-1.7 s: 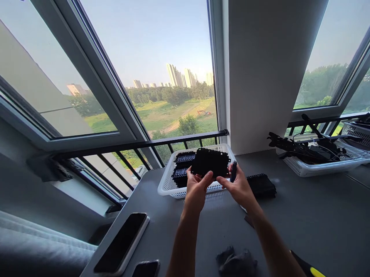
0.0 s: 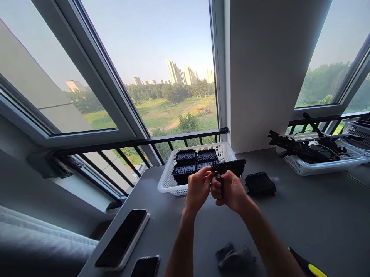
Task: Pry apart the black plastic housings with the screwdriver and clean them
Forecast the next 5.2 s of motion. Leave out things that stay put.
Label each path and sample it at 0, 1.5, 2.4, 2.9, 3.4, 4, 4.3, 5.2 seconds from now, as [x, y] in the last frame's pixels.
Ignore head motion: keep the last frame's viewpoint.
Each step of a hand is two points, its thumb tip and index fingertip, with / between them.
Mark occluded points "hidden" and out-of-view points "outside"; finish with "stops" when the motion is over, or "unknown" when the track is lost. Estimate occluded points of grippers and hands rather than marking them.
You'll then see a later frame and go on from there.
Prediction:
black plastic housing plate: [229, 168] [228, 167] [219, 166] [216, 166] [224, 166] [222, 166] [224, 166] [218, 173]
blue lighter: [219, 182] [220, 181] [240, 166] [230, 179] [225, 183] [229, 176] [226, 179] [244, 163]
left hand: [214, 174]/[218, 172] [215, 173]/[218, 171] [211, 167]/[208, 165] [215, 173]/[210, 170] [217, 178]/[214, 175] [215, 177]/[214, 174] [216, 178]/[215, 174] [209, 171]/[209, 161]
right hand: [222, 178]/[221, 185] [222, 175]/[221, 184] [228, 167]/[233, 167] [229, 166]/[226, 176] [224, 176]/[225, 182] [232, 170]/[230, 177] [227, 172]/[226, 179] [233, 167]/[241, 168]

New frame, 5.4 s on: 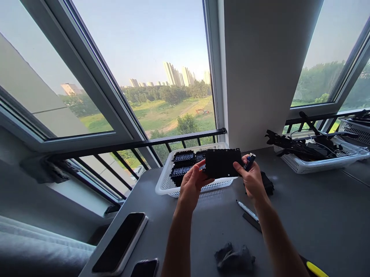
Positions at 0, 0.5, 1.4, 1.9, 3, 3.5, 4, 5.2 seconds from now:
black plastic housing plate: [223, 163] [222, 162] [225, 161] [222, 159] [217, 159] [229, 175] [199, 207] [242, 215]
blue lighter: [249, 162] [249, 162] [220, 184] [223, 182] [231, 175] [254, 174] [238, 223] [243, 232]
flat file with yellow-black handle: [302, 259] [302, 259] [302, 259] [302, 259] [302, 259] [302, 259] [302, 259] outside
left hand: [200, 166]/[205, 160] [213, 173]/[206, 163] [213, 173]/[208, 163] [210, 172]/[205, 162] [208, 170]/[202, 161] [217, 191]/[210, 177] [193, 233]/[183, 220] [238, 217]/[228, 198]
right hand: [234, 162]/[245, 166] [236, 161]/[242, 164] [219, 176]/[220, 183] [222, 171]/[223, 181] [231, 163]/[229, 174] [237, 174]/[241, 178] [243, 235]/[237, 225] [271, 224]/[261, 217]

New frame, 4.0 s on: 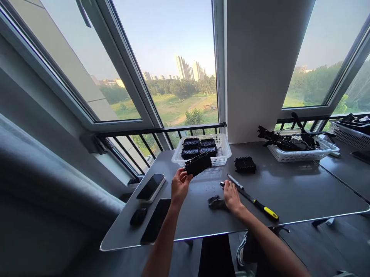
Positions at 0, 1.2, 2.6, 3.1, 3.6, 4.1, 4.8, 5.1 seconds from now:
black plastic housing plate: [198, 164] [222, 171] [213, 149] stops
blue lighter: [224, 185] [226, 192] stops
flat file with yellow-black handle: [256, 202] [252, 197] [225, 149] [228, 150] [230, 149] [229, 149] [224, 152] [229, 149]
left hand: [194, 174]/[189, 170] [219, 170]/[216, 162] [210, 147]/[206, 142] [210, 148]/[204, 142] [209, 147]/[203, 144] stops
right hand: [225, 190]/[223, 186] [239, 178]/[236, 177] [221, 145]/[230, 151] [223, 146]/[233, 151] [226, 144]/[235, 151] [224, 145]/[234, 151] [221, 146]/[230, 152] [225, 144]/[234, 151]

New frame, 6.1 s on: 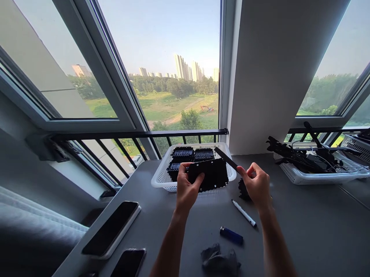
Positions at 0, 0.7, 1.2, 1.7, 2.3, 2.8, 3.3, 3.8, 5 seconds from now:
black plastic housing plate: [209, 175] [214, 177] [217, 182] [219, 178] [219, 185] [213, 177] [214, 175] [212, 174] [212, 172]
flat file with yellow-black handle: [241, 171] [248, 169] [242, 170] [246, 173] [245, 171] [219, 180] [216, 180] [217, 180] [215, 184]
left hand: [205, 173]/[195, 167] [211, 175]/[202, 168] [213, 178]/[206, 167] [206, 168]/[207, 165] [220, 181]/[217, 173] [215, 177]/[207, 172] [214, 178]/[206, 172] [210, 176]/[205, 171] [210, 177]/[204, 171]
right hand: [239, 168]/[251, 179] [240, 166]/[245, 167] [232, 172]/[233, 173] [234, 171]/[233, 168] [230, 173]/[230, 167] [217, 180]/[219, 194] [214, 181]/[218, 196] [215, 180]/[219, 194] [213, 183]/[215, 197]

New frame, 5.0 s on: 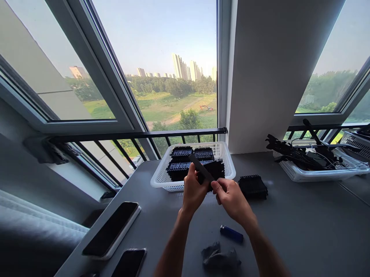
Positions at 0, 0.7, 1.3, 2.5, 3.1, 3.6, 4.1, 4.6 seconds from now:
flat file with yellow-black handle: [214, 182] [223, 177] [236, 179] [229, 180] [229, 178] [232, 175] [237, 174] [229, 179]
left hand: [209, 176]/[203, 170] [208, 173]/[200, 167] [200, 168]/[188, 164] [212, 174]/[206, 172] [213, 174]/[207, 171] [212, 173]/[205, 168] [211, 173]/[206, 167] [212, 174]/[206, 172]
right hand: [212, 182]/[215, 196] [221, 176]/[223, 187] [221, 177]/[223, 174] [224, 176]/[234, 183] [225, 173]/[236, 181] [229, 171]/[239, 179] [232, 170]/[242, 179] [224, 174]/[235, 182]

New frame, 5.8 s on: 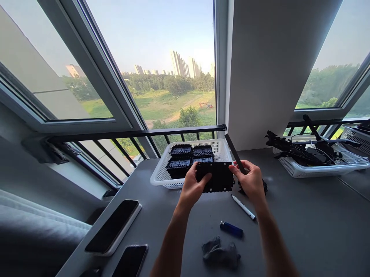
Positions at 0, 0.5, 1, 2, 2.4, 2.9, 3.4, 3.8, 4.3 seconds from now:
black plastic housing plate: [215, 176] [216, 177] [215, 171] [212, 173] [212, 172] [213, 173] [212, 173] [210, 172] [207, 174]
flat file with yellow-black handle: [242, 168] [239, 168] [239, 172] [223, 178] [224, 176] [225, 178] [231, 172] [232, 171] [235, 180]
left hand: [214, 173]/[208, 167] [207, 166]/[205, 163] [214, 175]/[207, 166] [215, 176]/[207, 164] [214, 176]/[207, 164] [213, 175]/[206, 163] [212, 176]/[205, 162] [210, 174]/[205, 164] [208, 174]/[201, 167]
right hand: [230, 166]/[232, 166] [229, 168]/[229, 167] [225, 170]/[227, 168] [218, 175]/[218, 182] [219, 174]/[219, 181] [220, 174]/[221, 182] [224, 171]/[224, 179] [224, 170]/[224, 171] [222, 172]/[218, 171]

